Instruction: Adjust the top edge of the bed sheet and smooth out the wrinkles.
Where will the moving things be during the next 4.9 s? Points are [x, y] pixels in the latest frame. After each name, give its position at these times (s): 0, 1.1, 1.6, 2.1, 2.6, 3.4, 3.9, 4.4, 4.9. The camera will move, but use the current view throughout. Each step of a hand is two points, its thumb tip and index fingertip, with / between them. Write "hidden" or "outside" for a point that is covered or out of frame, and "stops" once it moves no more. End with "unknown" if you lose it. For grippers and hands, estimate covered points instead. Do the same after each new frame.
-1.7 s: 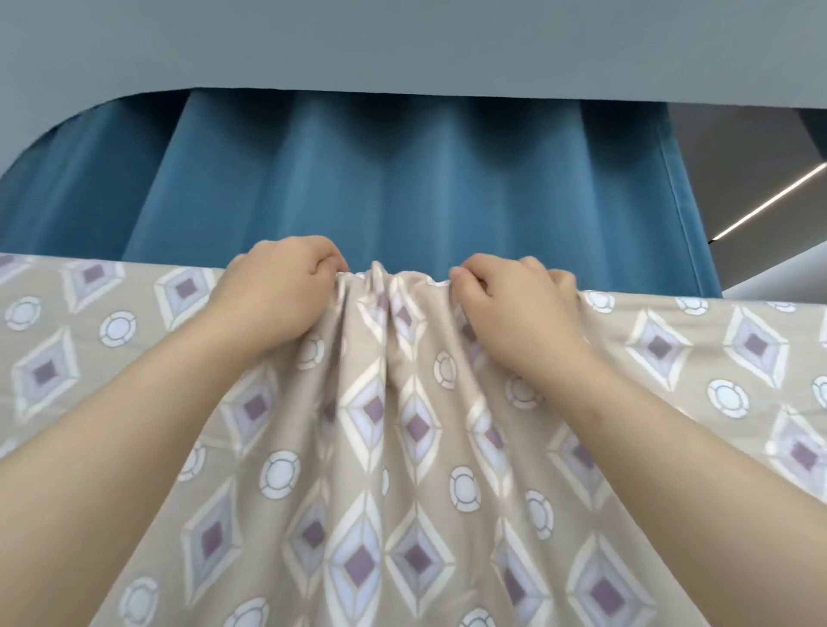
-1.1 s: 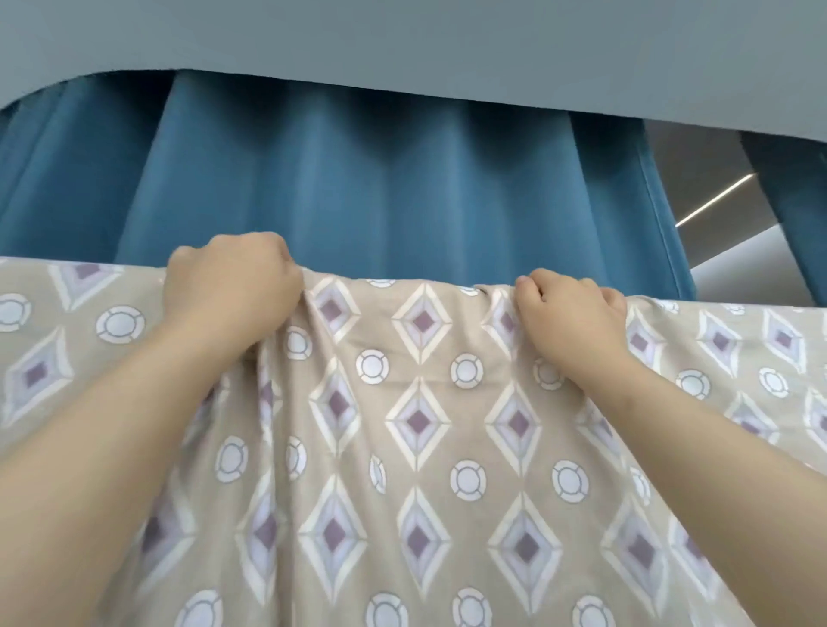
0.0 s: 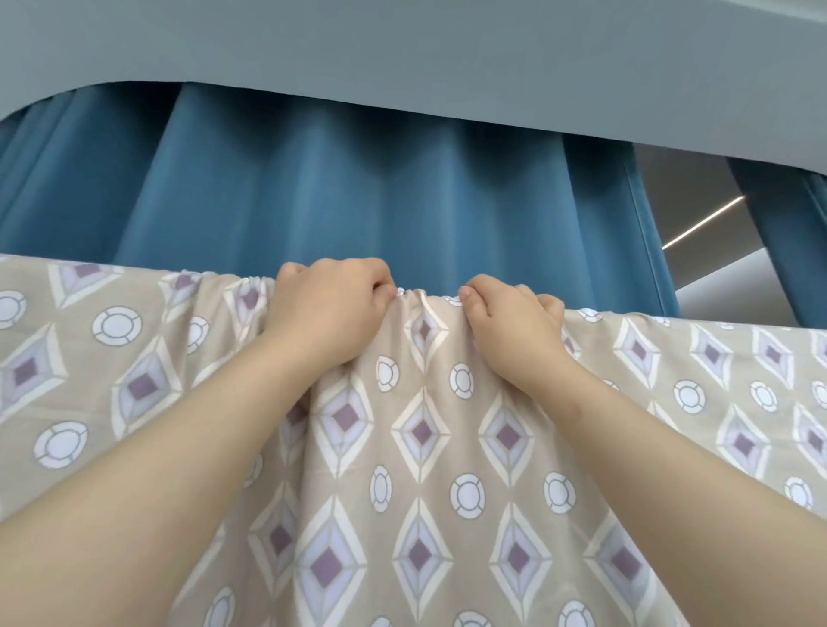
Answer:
beige diamond-patterned bed sheet: [420, 452] [448, 460] [421, 458] [343, 463] [230, 472] [242, 466] [233, 469] [225, 471] [234, 471]
left hand: [388, 263]/[390, 277] [411, 274]/[389, 302] [331, 256]/[314, 305] [202, 266]/[234, 265] [129, 268]/[155, 266] [198, 264]/[218, 275] [102, 234]/[132, 240] [61, 219]/[89, 237] [122, 225]/[149, 245]
right hand: [471, 278]/[463, 299] [507, 293]/[517, 327] [441, 280]/[457, 320] [351, 290]/[352, 293] [315, 289]/[311, 286] [323, 288]/[314, 288] [322, 282]/[314, 277] [332, 277]/[315, 273] [308, 252]/[307, 267]

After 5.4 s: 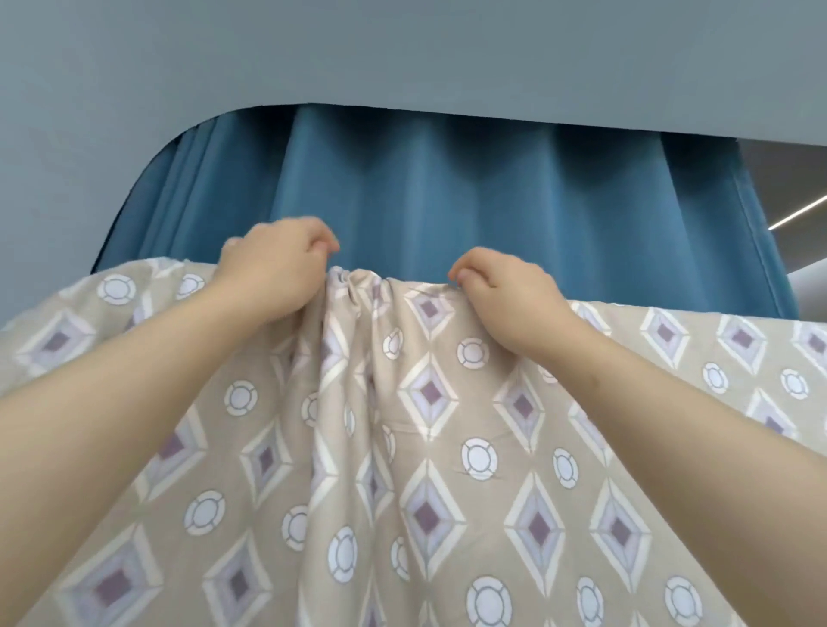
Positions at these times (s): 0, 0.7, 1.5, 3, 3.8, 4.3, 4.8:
beige diamond-patterned bed sheet: [452, 459] [396, 448] [416, 447] [258, 437] [267, 447] [280, 447] [244, 484]
left hand: [318, 236]/[342, 246] [301, 253]/[315, 272] [268, 248]/[282, 259] [151, 259]/[175, 272] [172, 260]/[187, 267] [140, 246]/[147, 250] [117, 346]/[116, 330]
right hand: [471, 264]/[448, 270] [443, 267]/[429, 271] [453, 277]/[444, 284] [319, 264]/[324, 276] [317, 265]/[326, 286] [309, 262]/[319, 285] [245, 315]/[257, 284]

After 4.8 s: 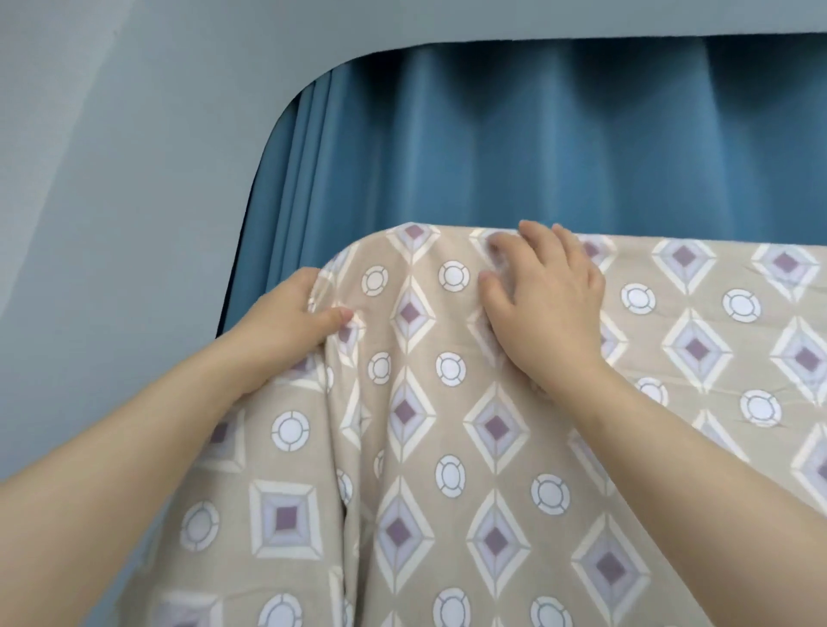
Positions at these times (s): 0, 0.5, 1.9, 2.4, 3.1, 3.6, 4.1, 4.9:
beige diamond-patterned bed sheet: [504, 440] [508, 505] [396, 517] [404, 497] [348, 524] [148, 612] [212, 544] [265, 558]
left hand: [355, 301]/[348, 285] [323, 493]/[305, 439] unknown
right hand: [490, 265]/[489, 233] [362, 494]/[357, 483] [293, 464]/[315, 477] [281, 466]/[299, 483] [277, 418]/[288, 414] [200, 401]/[177, 401] [227, 425]/[219, 414] [195, 381]/[216, 360]

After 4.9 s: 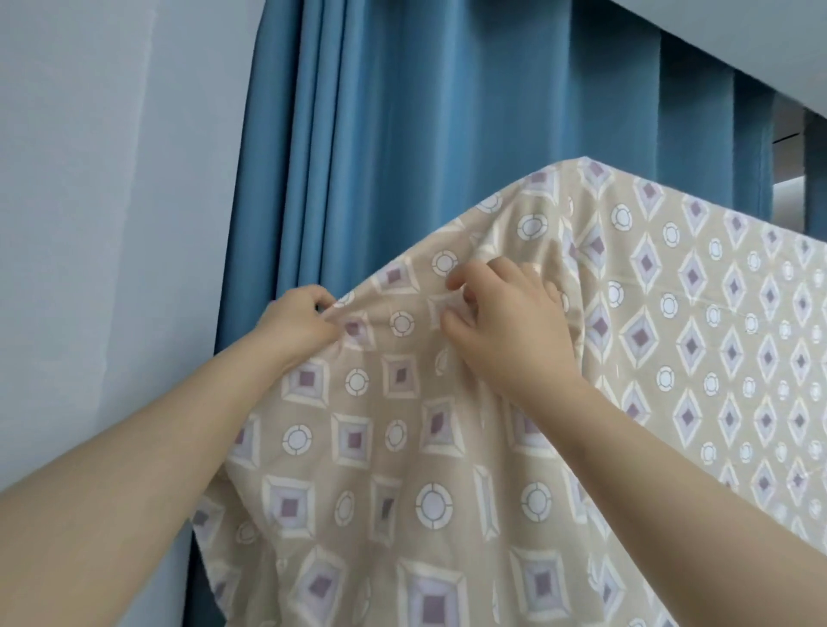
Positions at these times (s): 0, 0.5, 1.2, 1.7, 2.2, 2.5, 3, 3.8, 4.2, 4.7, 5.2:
beige diamond-patterned bed sheet: [556, 440] [507, 423] [528, 440] [547, 448] [545, 441] [523, 408] [504, 358] [488, 334] [456, 318] [425, 319] [456, 326]
left hand: [339, 322]/[339, 316] [338, 289]/[328, 292] [326, 392]/[291, 446] [307, 406]/[322, 417] [371, 395]/[377, 400] [320, 251]/[313, 237] [316, 183]/[317, 153] [290, 112]/[307, 92] [216, 16]/outside unknown
right hand: [452, 298]/[448, 277] [410, 267]/[397, 263] [442, 281]/[438, 280] [450, 284]/[448, 285] [447, 281]/[443, 279] [427, 234]/[432, 220] [492, 189]/[483, 172] [490, 188]/[488, 195] [514, 109]/[520, 129] [525, 145]/[510, 161] [517, 175]/[533, 200]

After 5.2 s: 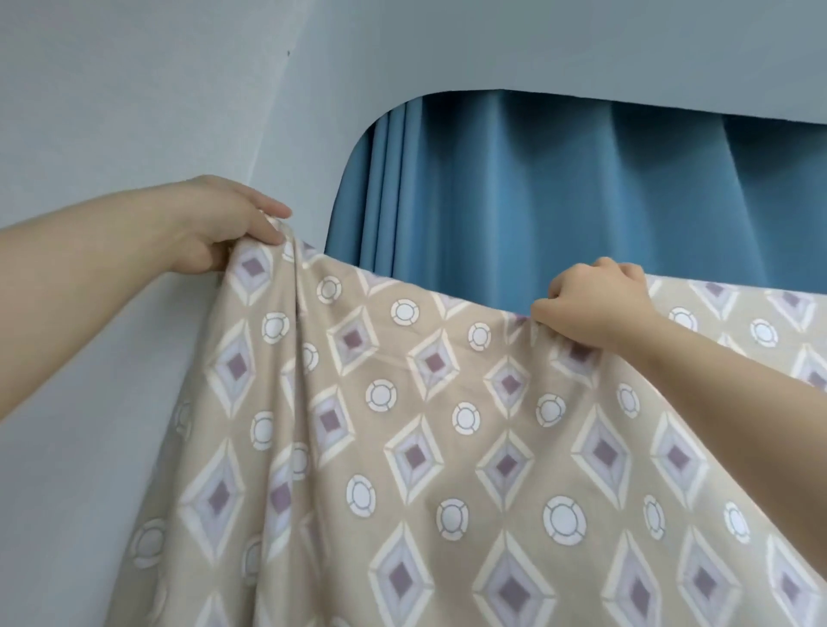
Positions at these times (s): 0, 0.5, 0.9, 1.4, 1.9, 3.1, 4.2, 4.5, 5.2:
beige diamond-patterned bed sheet: [491, 459] [494, 443] [517, 442] [527, 429] [535, 416] [467, 446] [453, 480] [480, 474] [496, 534]
left hand: [276, 242]/[298, 218] [274, 214]/[292, 189] [308, 229]/[321, 193] [307, 203]/[320, 165] [305, 217]/[322, 192] [194, 243]/[217, 213] [235, 291]/[252, 207] [317, 263]/[338, 191] [321, 385]/[327, 362]
right hand: [544, 295]/[564, 317] [592, 246]/[581, 263] [625, 263]/[599, 273] [645, 260]/[638, 258] [738, 275]/[727, 275] [574, 253]/[573, 273] [433, 308]/[432, 303] [340, 288]/[356, 265] [365, 309]/[384, 307]

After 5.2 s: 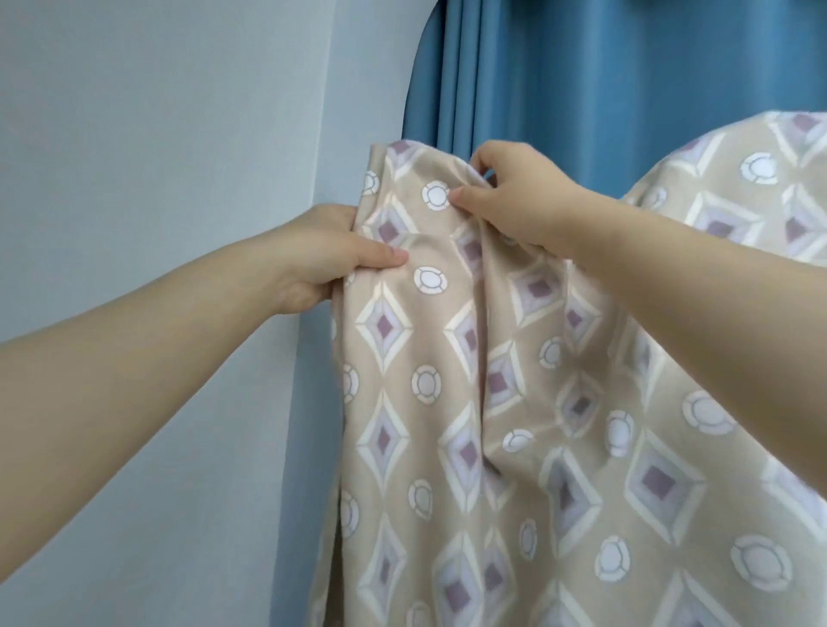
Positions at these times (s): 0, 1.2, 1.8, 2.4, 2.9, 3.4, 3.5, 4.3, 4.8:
beige diamond-patterned bed sheet: [575, 394] [577, 464] [530, 387] [501, 352] [545, 355] [660, 387] [695, 391] [763, 382] outside
left hand: [410, 262]/[414, 242] [375, 316]/[382, 316] [283, 181]/[288, 207] [239, 163]/[237, 162] [265, 170]/[263, 146] [452, 237]/[418, 255] [536, 262]/[508, 269] [655, 149]/[652, 198] [740, 103]/[715, 157]
right hand: [448, 188]/[467, 186] [431, 283]/[438, 276] [443, 247]/[455, 197] [481, 170]/[479, 166] [547, 155]/[546, 159] [592, 171]/[595, 188] [589, 174]/[593, 191] [737, 114]/[705, 110] [805, 93]/[765, 123]

